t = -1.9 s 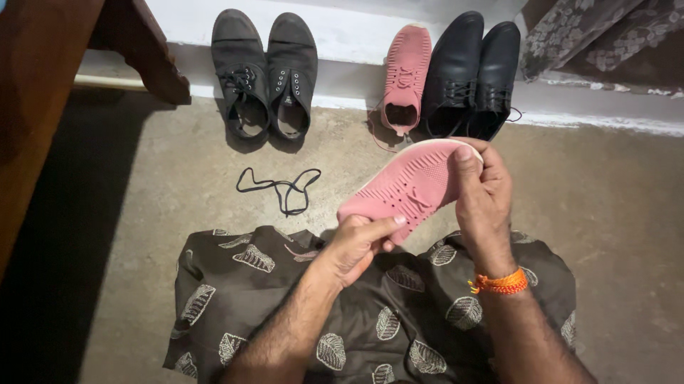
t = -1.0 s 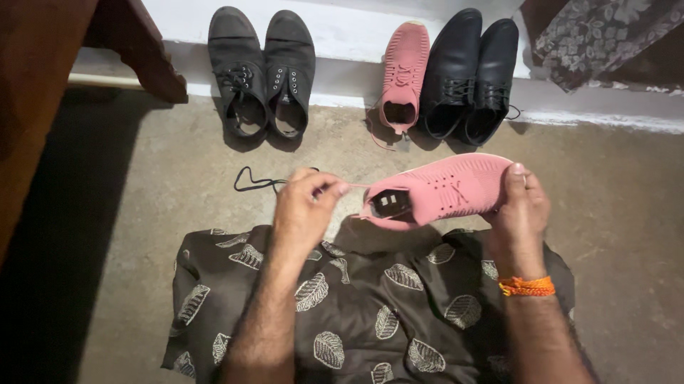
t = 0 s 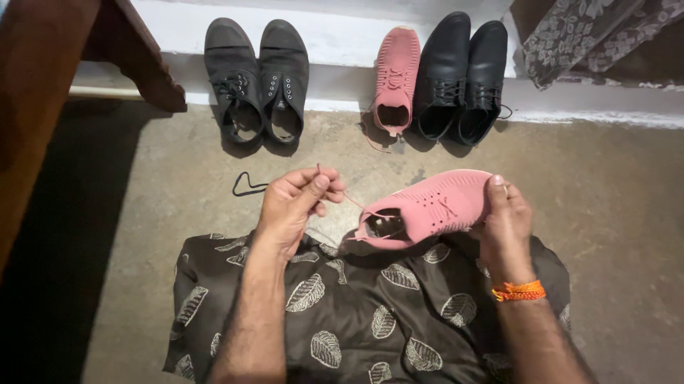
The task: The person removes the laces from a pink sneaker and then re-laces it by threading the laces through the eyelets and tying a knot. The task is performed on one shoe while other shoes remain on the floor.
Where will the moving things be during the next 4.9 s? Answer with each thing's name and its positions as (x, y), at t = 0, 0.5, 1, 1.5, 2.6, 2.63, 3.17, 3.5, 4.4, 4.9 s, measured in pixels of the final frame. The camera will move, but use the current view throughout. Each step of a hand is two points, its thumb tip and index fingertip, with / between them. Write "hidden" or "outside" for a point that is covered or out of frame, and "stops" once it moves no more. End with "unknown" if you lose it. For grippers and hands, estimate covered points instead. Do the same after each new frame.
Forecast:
pink knit sneaker: (430, 209) (414, 212) (412, 214) (410, 203) (415, 206) (415, 206) (413, 210) (416, 211) (417, 209) (412, 204)
pink shoelace: (361, 208) (355, 217) (366, 225) (424, 206) (424, 212) (425, 213) (424, 218) (430, 220) (434, 218) (419, 207)
left hand: (327, 177)/(334, 172) (352, 189)/(358, 187) (362, 202)/(366, 196) (383, 225)/(383, 224) (395, 243)/(407, 231) (395, 242)/(407, 231) (398, 244)/(409, 234) (398, 248)/(411, 234) (419, 241)/(426, 231) (408, 226)/(415, 211)
right hand: (497, 177)/(482, 183) (482, 180)/(466, 184) (479, 184)/(465, 187) (482, 176)/(465, 182) (489, 168)/(469, 172) (490, 169)/(471, 172) (492, 179)/(470, 176) (501, 181)/(477, 176) (506, 179)/(483, 180) (467, 176)/(478, 164)

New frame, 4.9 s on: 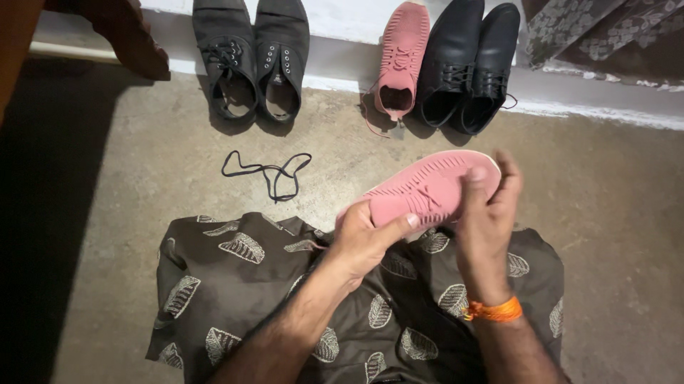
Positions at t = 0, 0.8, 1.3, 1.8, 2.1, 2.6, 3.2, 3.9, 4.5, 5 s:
pink knit sneaker: (421, 194) (385, 186) (393, 183) (390, 181) (383, 177) (374, 174) (364, 146) (412, 177) (447, 182) (484, 191)
pink shoelace: (427, 198) (404, 188) (407, 189) (403, 185) (401, 181) (468, 187) (418, 198) (421, 191) (417, 198) (393, 174)
left hand: (416, 217)/(422, 201) (395, 206)/(393, 214) (395, 206)/(402, 206) (390, 198)/(397, 196) (372, 180)/(384, 183) (356, 172)/(359, 174) (350, 171)/(354, 148) (399, 205)/(402, 205) (380, 199)/(385, 188) (336, 170)/(331, 169)
right hand: (483, 169)/(493, 156) (408, 210)/(410, 202) (405, 208)/(416, 203) (405, 213)/(414, 191) (434, 194)/(432, 190) (676, 194)/(658, 209) (492, 215)/(488, 219) (480, 162)/(451, 160) (520, 172)/(490, 168) (566, 178)/(534, 169)

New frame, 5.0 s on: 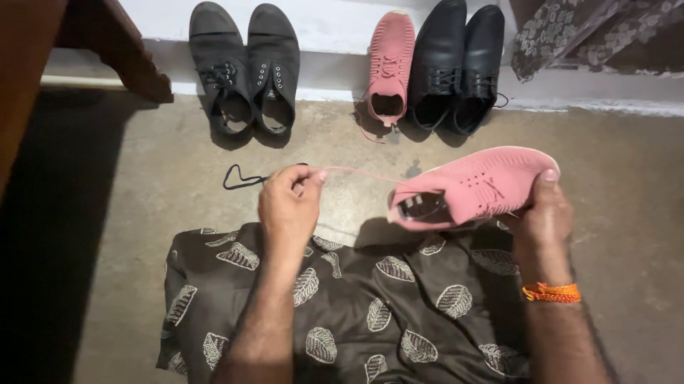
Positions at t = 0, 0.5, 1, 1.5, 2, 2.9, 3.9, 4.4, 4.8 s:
pink knit sneaker: (473, 189) (416, 213) (384, 207) (378, 203) (378, 199) (381, 184) (358, 208) (350, 176) (354, 170)
pink shoelace: (379, 178) (387, 235) (371, 218) (396, 193) (438, 227) (392, 194) (369, 234) (361, 216) (357, 179)
left hand: (323, 178)/(319, 178) (367, 196)/(375, 195) (358, 186)/(363, 185) (361, 193)/(367, 172) (384, 213)/(363, 159) (350, 200)/(356, 181) (349, 204)/(341, 193) (353, 189)/(338, 180) (373, 202)/(363, 198)
right hand: (552, 171)/(523, 164) (462, 140)/(437, 145) (376, 196)/(375, 166) (431, 166)/(423, 158) (529, 168)/(516, 167) (410, 173)/(404, 176) (386, 235)/(381, 231) (372, 228)/(370, 226) (370, 219)/(367, 210)

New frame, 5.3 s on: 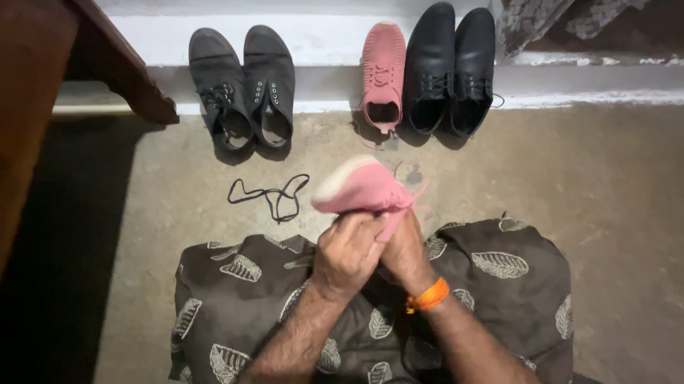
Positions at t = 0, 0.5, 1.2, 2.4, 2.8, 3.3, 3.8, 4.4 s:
pink knit sneaker: (369, 195) (371, 169) (380, 175) (380, 192) (382, 197) (414, 172) (361, 145) (355, 158)
pink shoelace: (411, 196) (381, 179) (389, 188) (383, 199) (358, 192) (343, 184) (362, 146) (351, 166)
left hand: (381, 217)/(378, 213) (375, 219)/(375, 202) (388, 226)/(382, 211) (369, 204)/(365, 200) (299, 176)/(309, 179) (215, 186)/(224, 184) (375, 218)/(351, 172) (338, 200)/(329, 168)
right hand: (370, 216)/(367, 204) (368, 206)/(364, 189) (381, 201)/(378, 182) (382, 209)/(376, 205) (405, 203)/(397, 203) (442, 183)/(433, 175) (402, 176)/(390, 173) (351, 231)/(341, 218)

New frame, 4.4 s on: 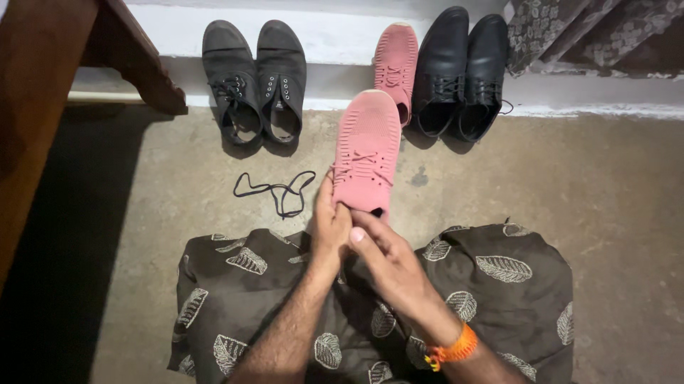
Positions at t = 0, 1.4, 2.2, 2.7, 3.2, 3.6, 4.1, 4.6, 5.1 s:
pink knit sneaker: (366, 158) (369, 185) (359, 177) (356, 175) (359, 176) (357, 178) (357, 180) (351, 181) (352, 187)
pink shoelace: (361, 165) (369, 185) (355, 183) (353, 180) (354, 177) (352, 181) (357, 189) (391, 195) (435, 184)
left hand: (347, 198)/(339, 166) (353, 191)/(365, 184) (342, 194)/(356, 184) (343, 195)/(355, 175) (345, 192)/(357, 172) (335, 189)/(352, 167) (341, 194)/(353, 186) (350, 190)/(354, 187) (359, 194)/(361, 200)
right hand: (361, 228)/(350, 216) (433, 169)/(417, 160) (360, 218)/(365, 192) (359, 272)/(356, 254) (382, 325)/(379, 307) (399, 314)/(400, 300) (365, 204)/(372, 203) (428, 214)/(410, 195) (534, 160)/(522, 145)

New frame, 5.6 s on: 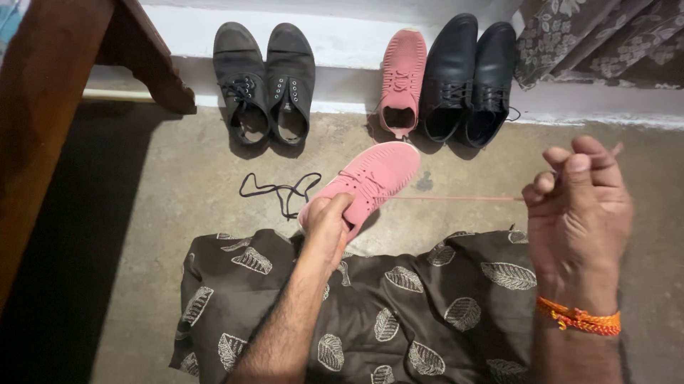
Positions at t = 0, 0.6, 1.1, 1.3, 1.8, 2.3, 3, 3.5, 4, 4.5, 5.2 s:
pink knit sneaker: (361, 189) (366, 194) (368, 194) (370, 195) (369, 193) (371, 192) (371, 193) (374, 194) (378, 194) (385, 197) (398, 198)
pink shoelace: (444, 198) (392, 218) (375, 194) (374, 192) (377, 191) (380, 191) (381, 190) (384, 192) (389, 198) (389, 212) (403, 207)
left hand: (348, 195)/(352, 202) (370, 201)/(371, 213) (377, 207)/(378, 210) (379, 203)/(378, 215) (375, 208)/(375, 212) (379, 209)/(373, 218) (382, 210)/(375, 216) (382, 211)/(375, 220) (377, 211)/(365, 228) (373, 203)/(367, 218) (365, 214)/(374, 211)
right hand: (580, 153)/(578, 143) (429, 204)/(420, 194) (391, 205)/(389, 197) (388, 209)/(388, 198) (388, 210)/(392, 205) (389, 208)/(392, 203) (388, 206)/(393, 200) (385, 207)/(389, 197) (409, 199)/(427, 181) (439, 181)/(432, 183) (457, 178)/(447, 178)

